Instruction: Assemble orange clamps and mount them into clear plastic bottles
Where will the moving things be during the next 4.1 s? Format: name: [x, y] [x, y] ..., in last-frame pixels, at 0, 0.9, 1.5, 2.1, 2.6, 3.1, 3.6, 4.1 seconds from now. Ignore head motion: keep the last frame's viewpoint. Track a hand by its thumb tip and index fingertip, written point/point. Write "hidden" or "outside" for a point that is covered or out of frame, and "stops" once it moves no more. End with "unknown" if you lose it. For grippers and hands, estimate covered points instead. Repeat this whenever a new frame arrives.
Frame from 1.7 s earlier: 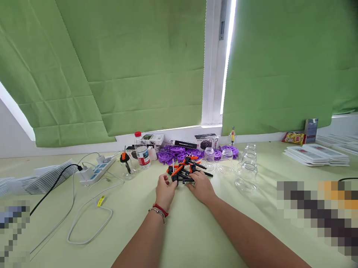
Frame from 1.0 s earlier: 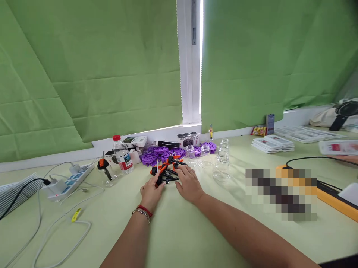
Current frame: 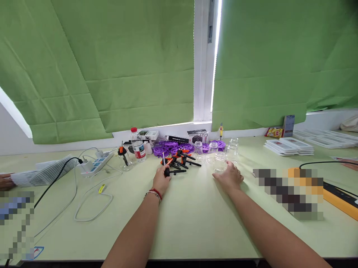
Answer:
orange and black clamp head: [169, 171] [170, 174] [174, 175] [178, 178] stops
clear plastic bottle: [220, 165] [202, 170] [198, 175] [192, 179] stops
left hand: [170, 178]/[170, 168] [172, 178]/[168, 169] [175, 181]/[172, 171] [180, 184]/[177, 173] [181, 184]/[177, 173] [180, 183]/[178, 172] [174, 174]/[174, 171] [173, 172]/[175, 180]
right hand: [216, 173]/[226, 161] [215, 178]/[204, 163] [212, 183]/[199, 167] [202, 186]/[194, 170] [202, 187]/[193, 171] [201, 187]/[193, 171] [200, 187]/[195, 167] [199, 188]/[194, 171]

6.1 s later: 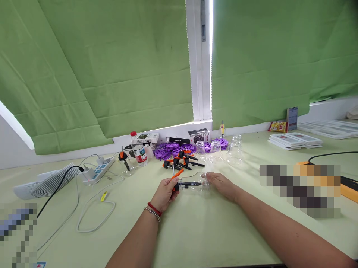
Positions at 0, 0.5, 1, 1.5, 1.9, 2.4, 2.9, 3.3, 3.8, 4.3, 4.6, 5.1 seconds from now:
right hand: [206, 174]/[202, 181] [208, 181]/[202, 171] [206, 176]/[206, 185] [207, 179]/[201, 169] [207, 178]/[202, 169] [208, 175]/[203, 163] [206, 174]/[199, 174] [208, 176]/[202, 167] [206, 177]/[200, 176] [207, 184]/[201, 170] [205, 176]/[201, 178] [206, 186]/[201, 165]

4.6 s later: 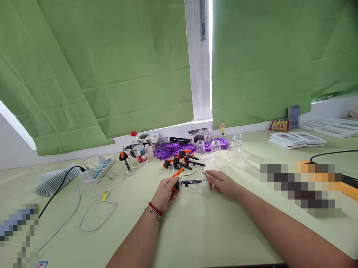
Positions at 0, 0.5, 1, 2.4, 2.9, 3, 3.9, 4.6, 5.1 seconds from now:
right hand: [206, 175]/[201, 177] [206, 186]/[201, 165] [206, 174]/[199, 175] [206, 180]/[201, 169] [207, 182]/[202, 167] [208, 187]/[202, 164] [207, 185]/[201, 167] [207, 174]/[202, 180] [208, 188]/[203, 165]

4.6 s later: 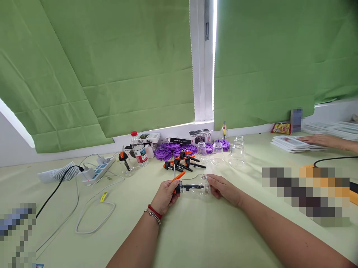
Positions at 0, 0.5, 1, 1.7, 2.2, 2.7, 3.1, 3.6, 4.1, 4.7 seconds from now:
orange and black clamp head: [182, 186] [179, 183] [181, 185] [181, 184] [181, 186] [181, 186] [178, 175] [151, 171] [143, 171] [144, 170]
clear plastic bottle: [197, 187] [196, 183] [197, 185] [196, 184] [195, 186] [195, 187] [193, 183] [158, 181] [148, 182] [149, 182]
left hand: [179, 179]/[181, 187] [176, 178]/[178, 187] [178, 178]/[180, 187] [177, 178]/[179, 188] [177, 178]/[179, 188] [177, 178]/[179, 187] [179, 181]/[178, 178] [159, 173]/[153, 169] [150, 178]/[142, 170] [171, 176]/[174, 160]
right hand: [208, 177]/[203, 182] [210, 191]/[204, 168] [208, 181]/[205, 186] [206, 193]/[201, 172] [206, 186]/[201, 176] [204, 183]/[199, 179] [204, 183]/[197, 177] [200, 190]/[194, 178] [200, 191]/[194, 181] [200, 193]/[193, 182]

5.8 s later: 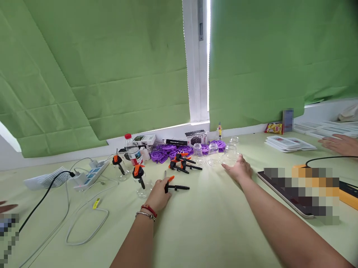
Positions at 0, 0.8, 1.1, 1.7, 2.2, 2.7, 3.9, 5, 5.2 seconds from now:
orange and black clamp head: [171, 186] [173, 181] [176, 182] [182, 185] [181, 183] [183, 183] [181, 181] stops
clear plastic bottle: [230, 156] [212, 169] [207, 178] [198, 185] [197, 184] [199, 185] [196, 181] stops
left hand: [169, 194]/[171, 178] [177, 187]/[173, 175] [180, 189]/[176, 176] [187, 194]/[183, 178] [184, 186]/[183, 178] [182, 181]/[183, 180] [181, 183]/[182, 179] stops
right hand: [224, 163]/[239, 155] [223, 177]/[215, 159] [218, 187]/[207, 168] [208, 196]/[199, 174] [208, 195]/[198, 174] [207, 197]/[198, 174] [208, 186]/[201, 170] [205, 173]/[203, 183] [206, 179]/[200, 170]

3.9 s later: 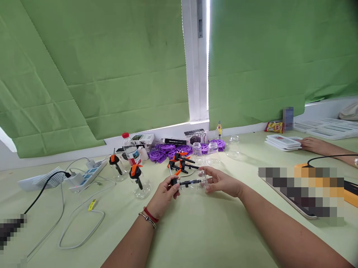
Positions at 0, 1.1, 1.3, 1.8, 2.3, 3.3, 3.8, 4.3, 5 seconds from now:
left hand: [179, 184]/[180, 179] [179, 183]/[179, 179] [178, 182]/[179, 178] [178, 183]/[179, 178] [178, 183]/[179, 178] [179, 183]/[179, 178] [178, 183]/[178, 178] [177, 181]/[172, 175] [180, 189]/[175, 178]
right hand: [207, 187]/[200, 170] [204, 173]/[203, 183] [205, 179]/[199, 170] [204, 173]/[200, 178] [204, 182]/[198, 172] [203, 174]/[200, 181] [204, 182]/[200, 170] [204, 176]/[199, 169] [205, 175]/[202, 176]

